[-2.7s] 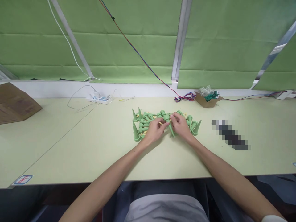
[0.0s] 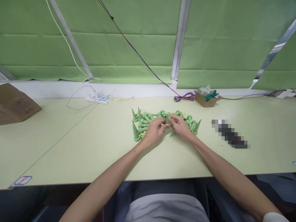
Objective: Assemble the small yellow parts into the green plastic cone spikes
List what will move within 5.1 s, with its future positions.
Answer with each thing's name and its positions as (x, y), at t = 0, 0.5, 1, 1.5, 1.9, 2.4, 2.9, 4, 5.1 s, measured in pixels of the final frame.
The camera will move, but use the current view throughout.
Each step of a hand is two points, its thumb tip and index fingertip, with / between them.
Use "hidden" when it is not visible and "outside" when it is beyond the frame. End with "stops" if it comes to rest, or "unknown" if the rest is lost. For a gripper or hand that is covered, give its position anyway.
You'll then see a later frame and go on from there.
green plastic cone spike: (167, 120) (166, 121) (164, 118) (163, 117) stops
left hand: (169, 124)/(165, 129) (169, 121)/(167, 126) (168, 119)/(167, 120) (165, 115)/(165, 122) (166, 117)/(166, 122) (166, 117)/(166, 123) (167, 118)/(167, 122) (164, 115)/(164, 126) (162, 115)/(162, 119)
right hand: (167, 117)/(171, 124) (168, 117)/(170, 123) (166, 118)/(168, 123) (164, 123)/(167, 125) (164, 124)/(170, 128) (164, 125)/(168, 129) (164, 125)/(166, 129) (164, 126)/(167, 130) (162, 124)/(168, 128)

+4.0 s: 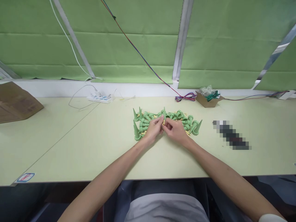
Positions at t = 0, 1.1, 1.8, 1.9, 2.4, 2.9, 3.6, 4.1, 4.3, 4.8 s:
green plastic cone spike: (164, 117) (163, 116) (163, 125) (162, 127) (163, 137) stops
left hand: (165, 115)/(164, 126) (163, 115)/(163, 118) (164, 126)/(164, 121) (163, 128)/(164, 123) (161, 127)/(164, 126) (160, 123)/(162, 122) stops
right hand: (165, 126)/(168, 130) (163, 124)/(169, 127) (169, 115)/(169, 119) (169, 115)/(169, 119) (168, 117)/(168, 121) (167, 122)/(163, 120) (167, 125)/(160, 123) stops

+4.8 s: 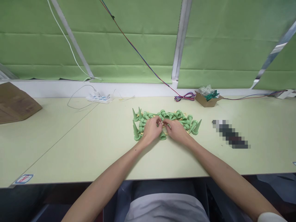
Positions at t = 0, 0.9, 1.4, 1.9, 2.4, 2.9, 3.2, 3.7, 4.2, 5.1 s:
small yellow plastic part: (163, 124) (163, 124) (163, 124) (164, 119) (165, 119) stops
left hand: (160, 123)/(162, 123) (159, 124)/(162, 123) (160, 122)/(162, 122) (163, 116)/(164, 122) (164, 116)/(164, 123) (164, 116)/(163, 124) (164, 116)/(163, 124) (164, 118)/(163, 124) (167, 129)/(164, 130) (166, 129)/(166, 133)
right hand: (167, 125)/(162, 124) (166, 128)/(163, 128) (167, 126)/(163, 126) (167, 119)/(165, 118) (167, 118)/(164, 119) (167, 117)/(166, 121) stops

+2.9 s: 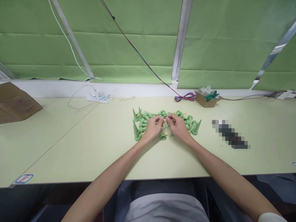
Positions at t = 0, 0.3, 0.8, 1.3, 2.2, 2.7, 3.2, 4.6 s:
green plastic cone spike: (162, 138) (162, 138) (162, 138) (162, 138) (163, 134) (162, 124) stops
left hand: (164, 116)/(163, 124) (164, 117)/(163, 124) (164, 118)/(163, 124) (167, 129)/(164, 130) (166, 130)/(166, 133) (162, 121)/(164, 123) stops

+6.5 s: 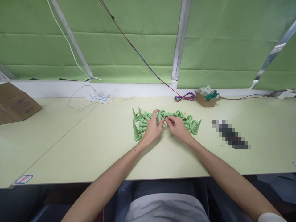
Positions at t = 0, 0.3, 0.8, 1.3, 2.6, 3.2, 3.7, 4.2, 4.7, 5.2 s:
left hand: (164, 120)/(161, 112) (165, 119)/(159, 114) (166, 120)/(164, 122) stops

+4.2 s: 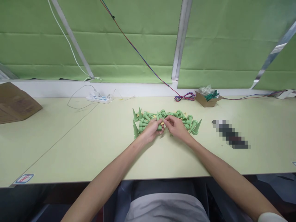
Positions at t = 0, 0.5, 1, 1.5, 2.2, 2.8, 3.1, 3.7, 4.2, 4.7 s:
right hand: (164, 120)/(164, 124) (164, 120)/(167, 127) (164, 119)/(169, 128) (163, 121)/(166, 127) (164, 121)/(166, 126) (164, 119)/(168, 128) (163, 122)/(165, 126) (163, 120)/(168, 128) (164, 121)/(166, 126) (164, 119)/(169, 127)

